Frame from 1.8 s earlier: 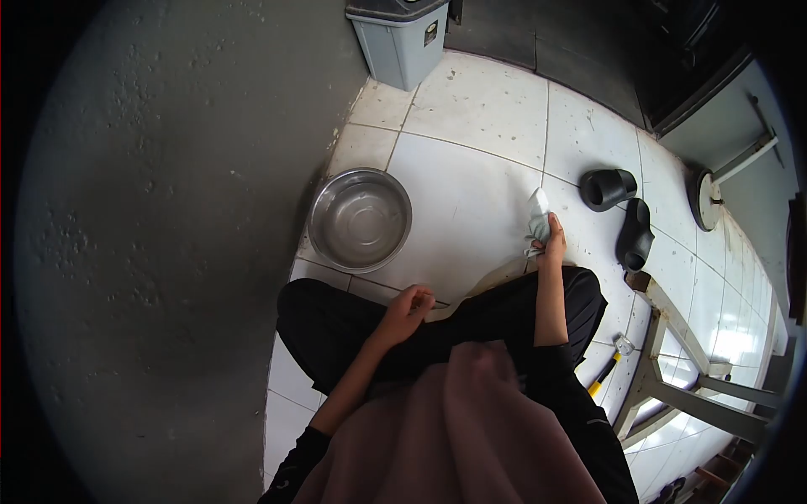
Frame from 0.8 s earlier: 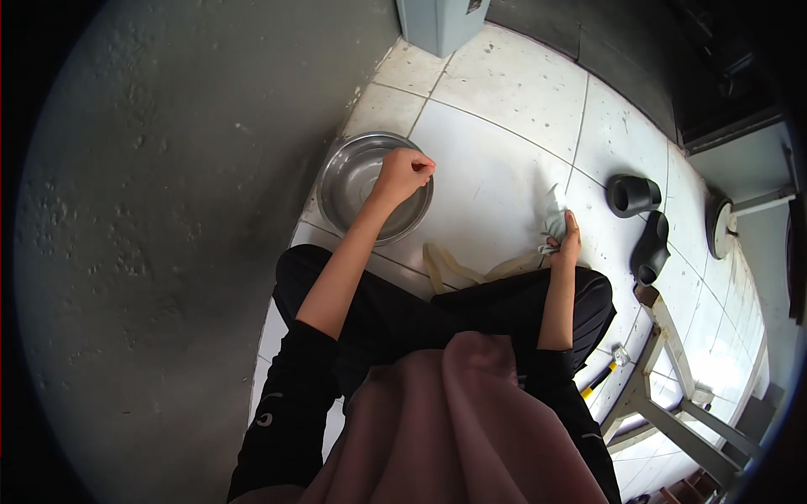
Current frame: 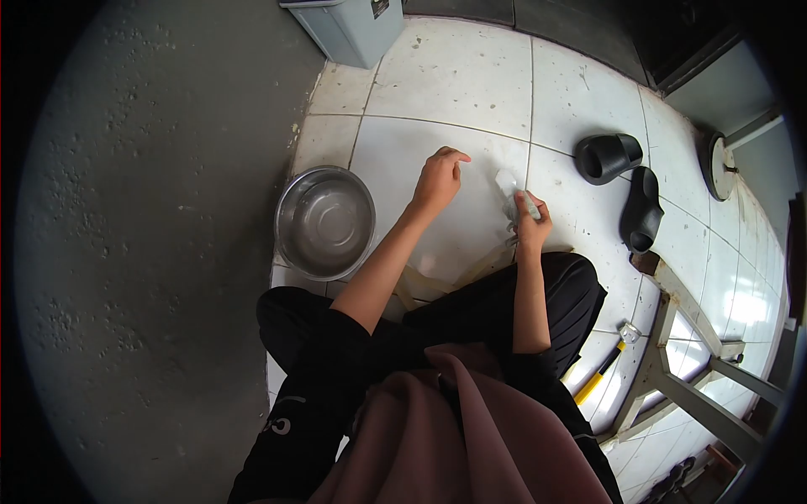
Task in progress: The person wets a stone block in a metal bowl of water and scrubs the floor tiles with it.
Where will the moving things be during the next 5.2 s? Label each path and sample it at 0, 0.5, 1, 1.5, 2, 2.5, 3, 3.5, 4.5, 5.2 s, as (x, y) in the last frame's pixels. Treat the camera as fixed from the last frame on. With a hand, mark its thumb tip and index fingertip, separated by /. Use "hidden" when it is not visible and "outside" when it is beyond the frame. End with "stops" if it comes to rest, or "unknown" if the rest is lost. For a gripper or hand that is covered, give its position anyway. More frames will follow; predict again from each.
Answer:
pale gray scrubbing block: (514, 197) (487, 174) (480, 199) (480, 195) (482, 193) (479, 198) (479, 201) (481, 204) (489, 185) (473, 193)
left hand: (458, 160)/(467, 156) (431, 258)/(431, 260) (447, 287)/(450, 279) (452, 291)/(468, 274) (457, 290)/(470, 272) (457, 285)/(470, 271) (456, 285)/(469, 271) (453, 283)/(471, 272) stops
right hand: (517, 191)/(520, 193) (480, 168)/(487, 164) (475, 197)/(481, 194) (475, 195)/(482, 191) (477, 193)/(483, 189) (474, 197)/(480, 194) (474, 200)/(478, 195) (477, 199)/(481, 196) (485, 181)/(492, 179) (469, 191)/(475, 185)

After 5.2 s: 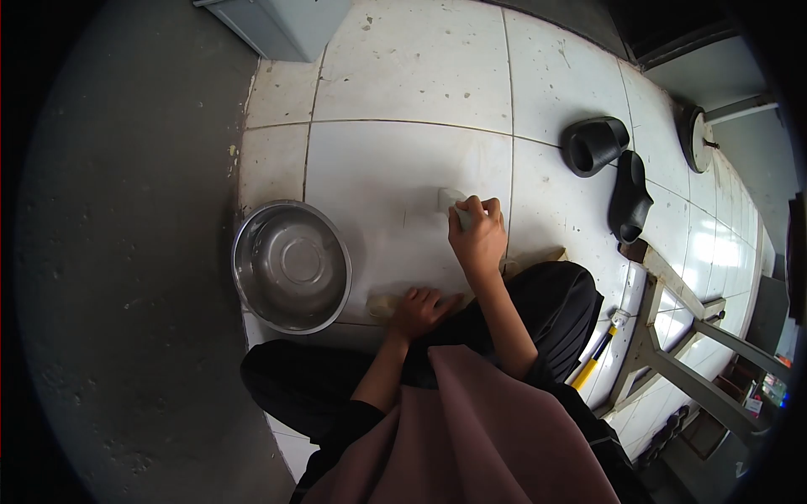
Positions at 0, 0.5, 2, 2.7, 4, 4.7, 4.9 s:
pale gray scrubbing block: (460, 212) (460, 211) (449, 194) (478, 178) (456, 185) (451, 207) (454, 150)
left hand: (442, 301)/(463, 290) (443, 303)/(459, 293) (522, 396)/(543, 381) (543, 468)/(576, 454) (487, 388)/(512, 389) (487, 382)/(506, 389) (484, 382)/(508, 391)
right hand: (454, 208)/(462, 202) (452, 207)/(459, 200) (440, 196)/(455, 181) (460, 181)/(473, 165) (449, 185)/(465, 174) (446, 210)/(458, 203) (447, 149)/(462, 142)

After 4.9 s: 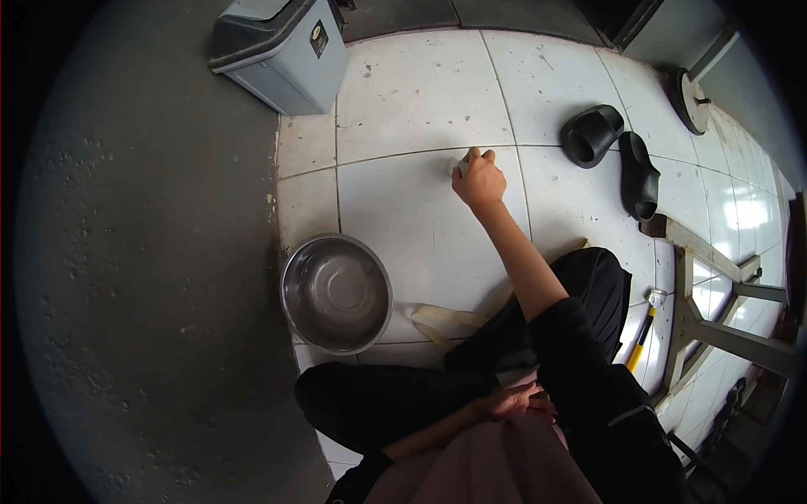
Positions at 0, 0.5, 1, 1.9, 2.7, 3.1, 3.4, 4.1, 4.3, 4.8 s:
pale gray scrubbing block: (464, 168) (468, 176) (468, 183) (471, 233) (461, 188) (473, 245) (465, 177) (503, 238) (510, 178) (483, 205)
left hand: (529, 377)/(555, 385) (533, 380)/(554, 381) (532, 377)/(555, 380) (532, 376)/(554, 375) (533, 376)/(555, 382) (533, 377)/(553, 376) (529, 374)/(555, 379) (525, 371)/(529, 370) (528, 366)/(519, 338) (535, 354)/(556, 333)
right hand: (458, 169)/(470, 160) (462, 177)/(475, 170) (462, 183)/(473, 175) (466, 230)/(478, 221) (455, 187)/(465, 181) (467, 244)/(479, 238) (459, 175)/(471, 167) (495, 237)/(505, 227) (502, 175)/(515, 170) (478, 206)/(487, 196)

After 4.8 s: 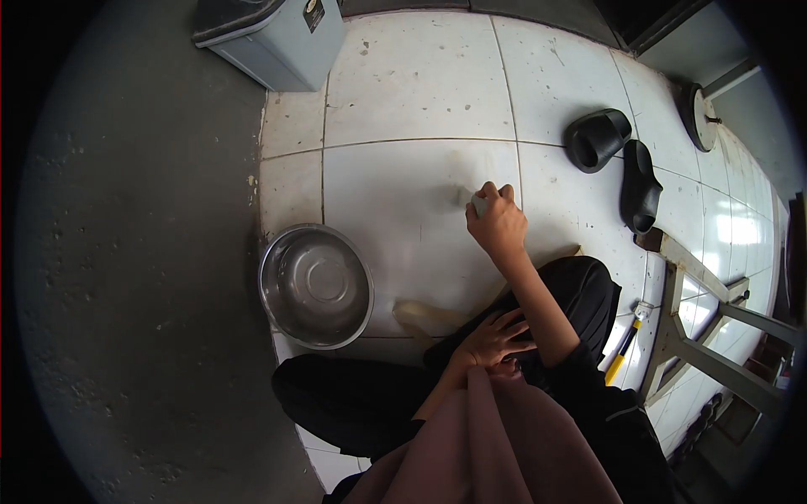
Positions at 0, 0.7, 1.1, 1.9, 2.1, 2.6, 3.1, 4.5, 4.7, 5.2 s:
pale gray scrubbing block: (477, 204) (480, 212) (477, 159) (462, 151) (465, 160) (464, 165) (478, 143) (409, 144) (484, 143) (403, 142)
left hand: (516, 360)/(540, 342) (530, 347)/(538, 326) (533, 350)/(534, 324) (532, 353)/(529, 328) (533, 349)/(532, 324) (531, 347)/(531, 325) (536, 350)/(533, 324) (534, 346)/(530, 327) (533, 347)/(531, 328) (535, 354)/(533, 331)
right hand: (472, 204)/(482, 195) (475, 208)/(482, 200) (471, 163)/(479, 153) (456, 151)/(463, 143) (460, 161)/(466, 151) (457, 164)/(464, 155) (478, 145)/(478, 132) (408, 150)/(405, 138) (487, 146)/(485, 134) (400, 147)/(398, 135)

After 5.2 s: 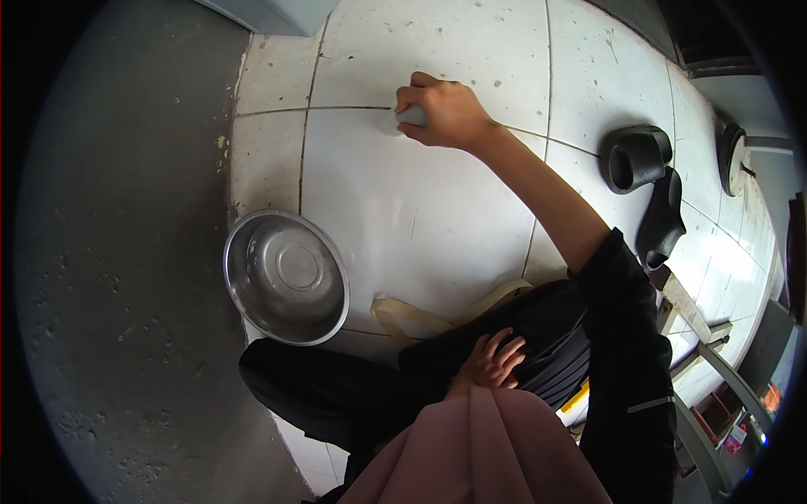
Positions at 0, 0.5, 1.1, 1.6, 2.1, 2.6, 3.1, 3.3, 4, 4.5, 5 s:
pale gray scrubbing block: (410, 117) (546, 167) (413, 130) (530, 156) (449, 135) (541, 144) (407, 113) (479, 135) (501, 151) (495, 221) (499, 226)
right hand: (406, 123)/(406, 108) (545, 173)/(550, 159) (411, 136)/(410, 120) (529, 162)/(533, 148) (448, 140)/(448, 124) (539, 147)/(544, 135) (406, 121)/(406, 104) (476, 141)/(478, 124) (491, 151)/(504, 142) (482, 219)/(501, 212) (486, 226)/(504, 215)

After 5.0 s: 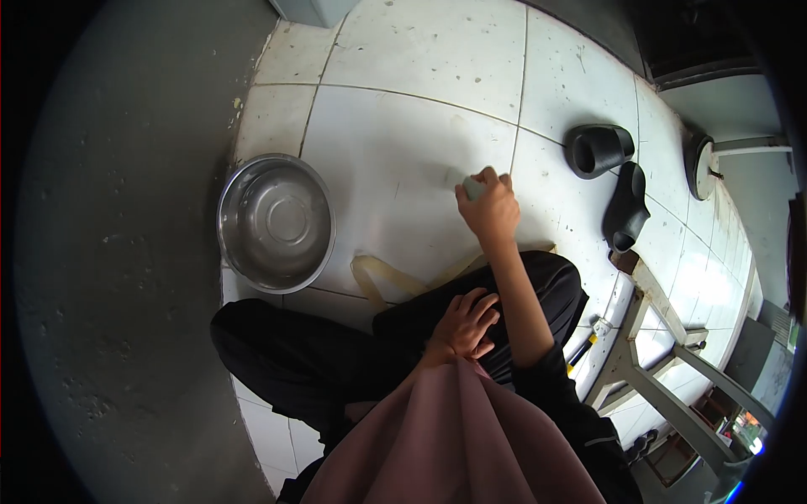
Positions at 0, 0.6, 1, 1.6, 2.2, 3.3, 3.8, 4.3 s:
pale gray scrubbing block: (473, 186) (468, 145) (454, 164) (446, 199) (438, 197) (492, 131) (444, 144) (433, 128)
left hand: (485, 335)/(492, 312) (488, 336)/(490, 314) (490, 337)/(489, 315) (483, 343)/(485, 324) (487, 342)/(487, 319) (492, 342)/(493, 314) (492, 341)/(495, 311) (471, 351)/(466, 329)
right hand: (461, 186)/(477, 177) (460, 146)/(474, 136) (448, 157)/(460, 153) (440, 196)/(453, 191) (432, 197)/(444, 191) (486, 127)/(497, 125) (434, 143)/(445, 134) (427, 126)/(437, 118)

